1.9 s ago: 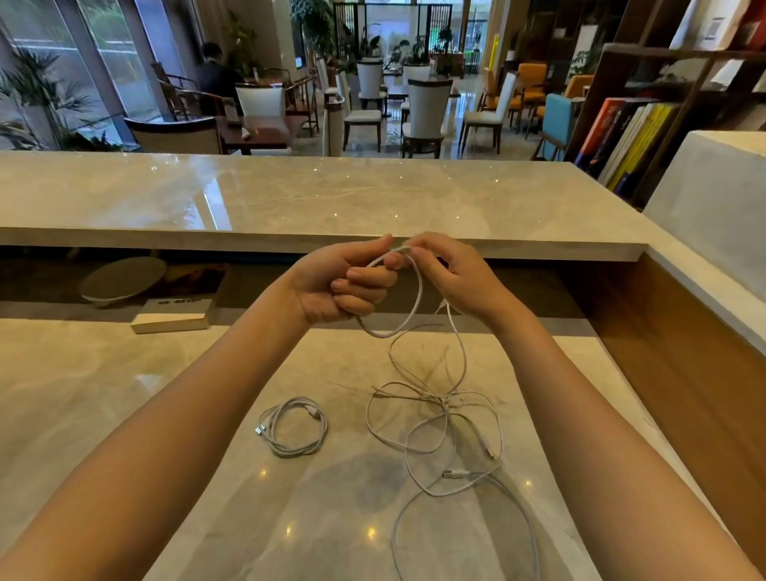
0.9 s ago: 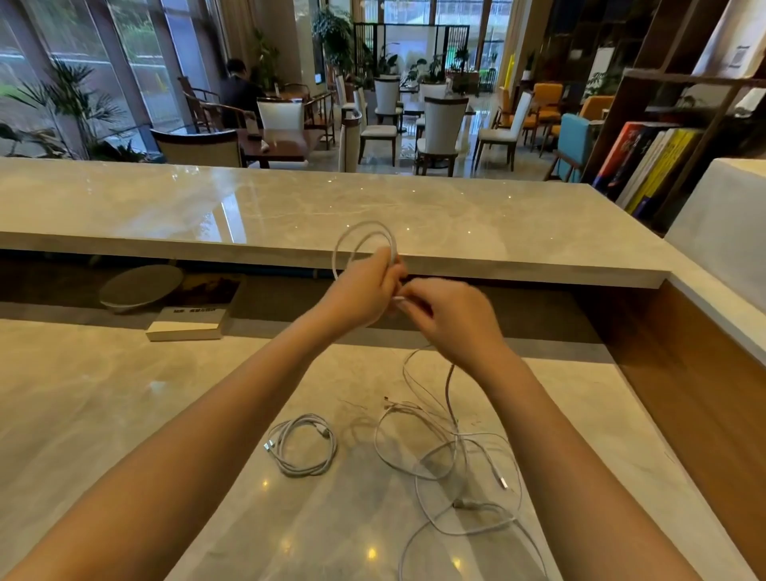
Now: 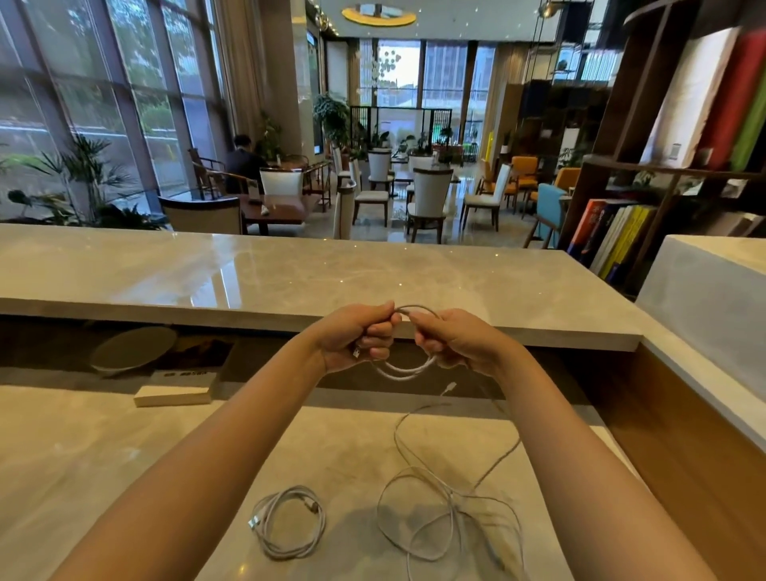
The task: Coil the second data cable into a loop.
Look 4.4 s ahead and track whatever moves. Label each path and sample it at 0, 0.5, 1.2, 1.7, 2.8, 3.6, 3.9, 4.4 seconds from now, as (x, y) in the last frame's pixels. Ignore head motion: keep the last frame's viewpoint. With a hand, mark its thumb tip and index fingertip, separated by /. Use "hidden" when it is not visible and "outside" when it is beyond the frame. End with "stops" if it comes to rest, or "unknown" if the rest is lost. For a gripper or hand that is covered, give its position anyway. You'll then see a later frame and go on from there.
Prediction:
white data cable: (405, 345) (405, 352) (410, 403) (398, 420) (347, 459) (387, 472) (381, 480) (391, 470)
left hand: (394, 303)/(399, 321) (381, 314)/(389, 325) (390, 373)/(399, 387) (372, 389)/(375, 404) (318, 412)/(334, 427) (352, 444)/(375, 440) (342, 457)/(375, 447) (364, 460)/(378, 428)
right hand: (407, 311)/(416, 340) (424, 325)/(417, 346) (421, 372)/(404, 388) (409, 401)/(403, 423) (416, 491)/(398, 515) (391, 497)/(385, 496) (395, 511)/(386, 510) (396, 492)/(390, 492)

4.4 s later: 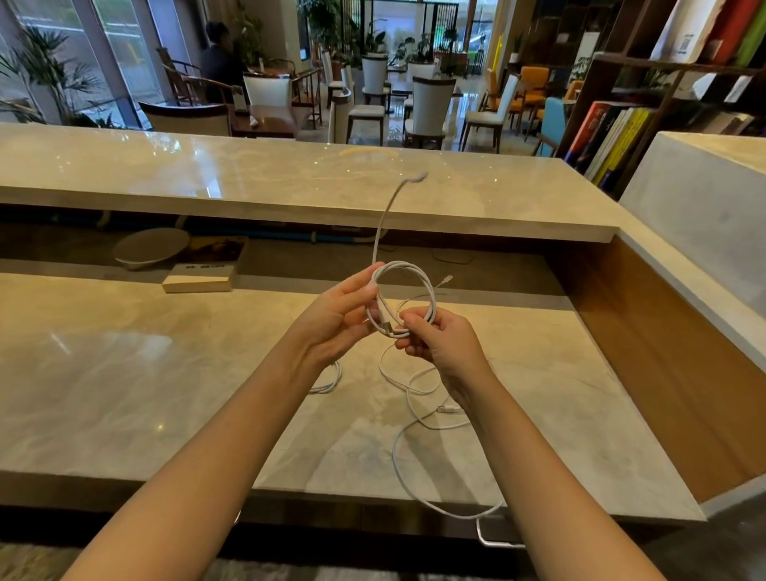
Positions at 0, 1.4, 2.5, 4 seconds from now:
white data cable: (401, 298) (391, 325) (381, 329) (380, 337)
left hand: (381, 288)/(391, 269) (366, 314)/(361, 308) (356, 310)/(373, 309) (370, 298)/(385, 312)
right hand: (404, 314)/(400, 315) (391, 331)/(387, 326) (393, 331)/(408, 333) (395, 307)/(381, 325)

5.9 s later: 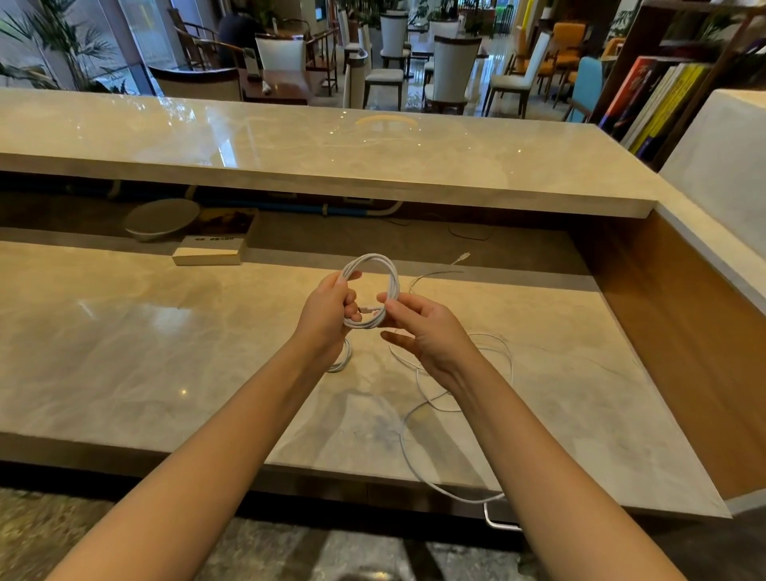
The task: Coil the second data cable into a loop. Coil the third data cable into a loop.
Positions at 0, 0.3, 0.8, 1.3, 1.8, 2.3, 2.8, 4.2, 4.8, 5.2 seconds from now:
white data cable: (369, 291) (373, 293) (364, 310) (339, 338) (325, 344) (329, 349) stops
white data cable: (440, 410) (440, 410) (440, 410) (440, 410) (440, 410) (440, 410) (451, 367) (582, 188) (477, 223) (488, 276)
left hand: (342, 279)/(362, 274) (339, 273)/(359, 270) (338, 289)/(359, 284) (323, 334)/(331, 325) (298, 341)/(304, 334) (296, 328)/(294, 325) (434, 377)/(443, 367) (416, 128)/(437, 130) (456, 242)/(468, 250) (446, 254)/(463, 275)
right hand: (384, 303)/(374, 302) (378, 313)/(371, 307) (370, 329)/(363, 319) (351, 354)/(350, 345) (343, 342)/(349, 335) (346, 344)/(349, 335) (484, 390)/(475, 386) (526, 307)/(512, 322) (454, 265)/(456, 270) (499, 205)/(486, 210)

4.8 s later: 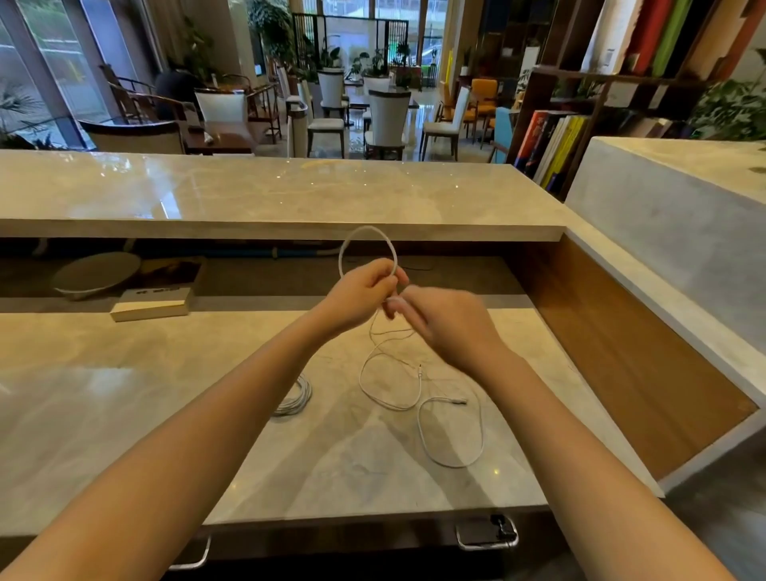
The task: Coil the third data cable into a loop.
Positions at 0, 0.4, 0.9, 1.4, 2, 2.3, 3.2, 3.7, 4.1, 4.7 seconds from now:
white data cable: (373, 270) (397, 297) (375, 296) (346, 295) (346, 284) (363, 295) (378, 303) (359, 274) (359, 264) (326, 269)
left hand: (396, 277)/(407, 283) (386, 288)/(402, 306) (349, 259)/(359, 274) (314, 243)/(333, 233) (341, 248)/(357, 259) (369, 287)/(377, 300) (351, 270)/(370, 285) (329, 245)/(337, 255) (319, 236)/(329, 247) (316, 245)/(329, 256)
right hand: (395, 298)/(398, 302) (427, 243)/(417, 247) (405, 279)/(388, 308) (380, 352)/(399, 365) (358, 342)/(381, 357) (369, 288)/(363, 300) (385, 256)/(377, 287) (407, 361)/(396, 377) (386, 339)/(364, 342) (355, 336)/(355, 338)

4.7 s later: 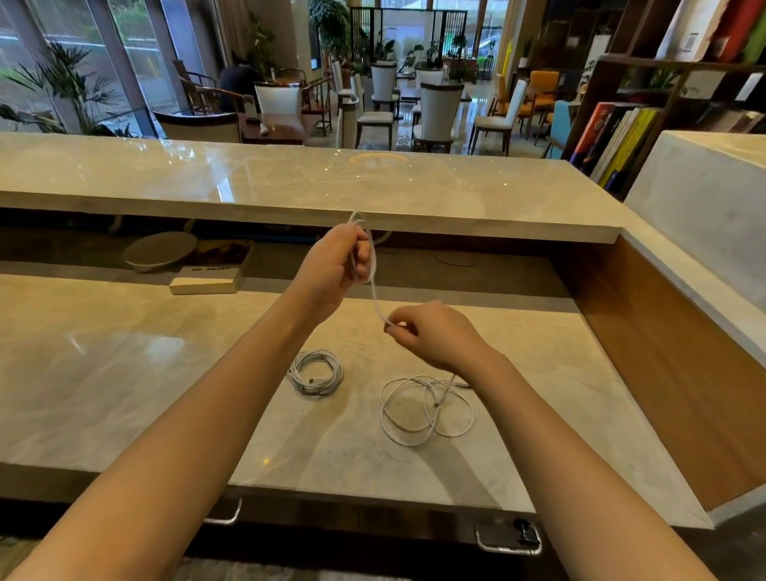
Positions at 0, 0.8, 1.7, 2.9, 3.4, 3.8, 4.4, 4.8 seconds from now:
white data cable: (365, 254) (379, 300) (397, 316) (372, 293) (378, 297) (384, 294) (401, 300) (396, 304)
left hand: (357, 230)/(369, 241) (366, 262)/(375, 282) (392, 281)/(399, 304) (363, 257)/(368, 273) (357, 270)/(376, 276) (365, 274)/(367, 271) (392, 281)/(393, 292) (381, 287)/(385, 275)
right hand: (389, 323)/(388, 325) (409, 281)/(431, 301) (396, 304)/(391, 294) (401, 305)/(397, 318) (399, 328)/(389, 328) (398, 308)/(394, 304) (415, 302)/(411, 309) (413, 297)/(399, 308)

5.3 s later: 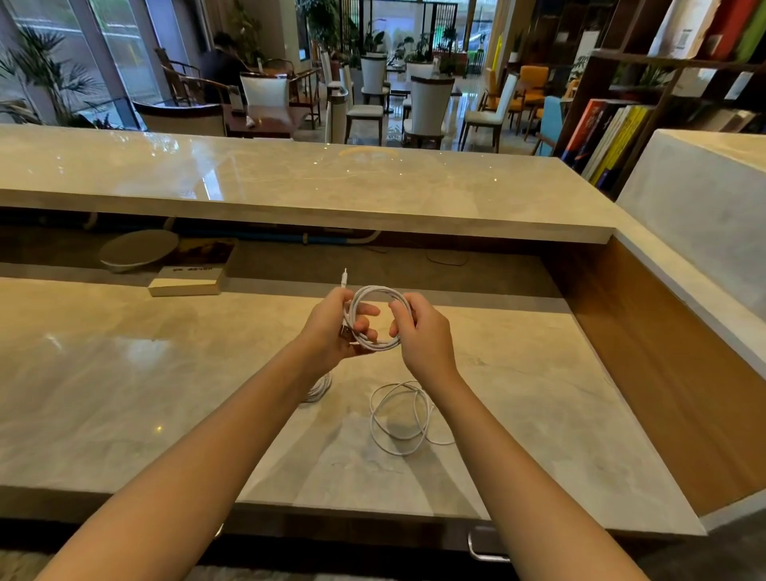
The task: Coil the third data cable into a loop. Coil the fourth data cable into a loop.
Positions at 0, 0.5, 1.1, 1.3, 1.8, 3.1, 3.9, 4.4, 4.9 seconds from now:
white data cable: (378, 317) (365, 324) (314, 356) (294, 358) (297, 364) (307, 379) stops
thin white data cable: (405, 417) (405, 417) (405, 417) (405, 417) (405, 417) (430, 369) (483, 330) (454, 292) (445, 287)
left hand: (355, 301)/(379, 314) (352, 304)/(355, 329) (316, 331)/(319, 331) (294, 339)/(297, 340) (295, 357)/(297, 351) (459, 312)/(462, 292) (454, 222)/(453, 252) (402, 172)/(428, 159) (436, 254)/(445, 285)
right hand: (396, 300)/(389, 315) (378, 296)/(368, 272) (325, 343)/(324, 341) (307, 346)/(304, 345) (312, 356)/(314, 352) (455, 309)/(459, 294) (490, 254)/(474, 278) (459, 308)/(453, 331) (463, 240)/(459, 245)

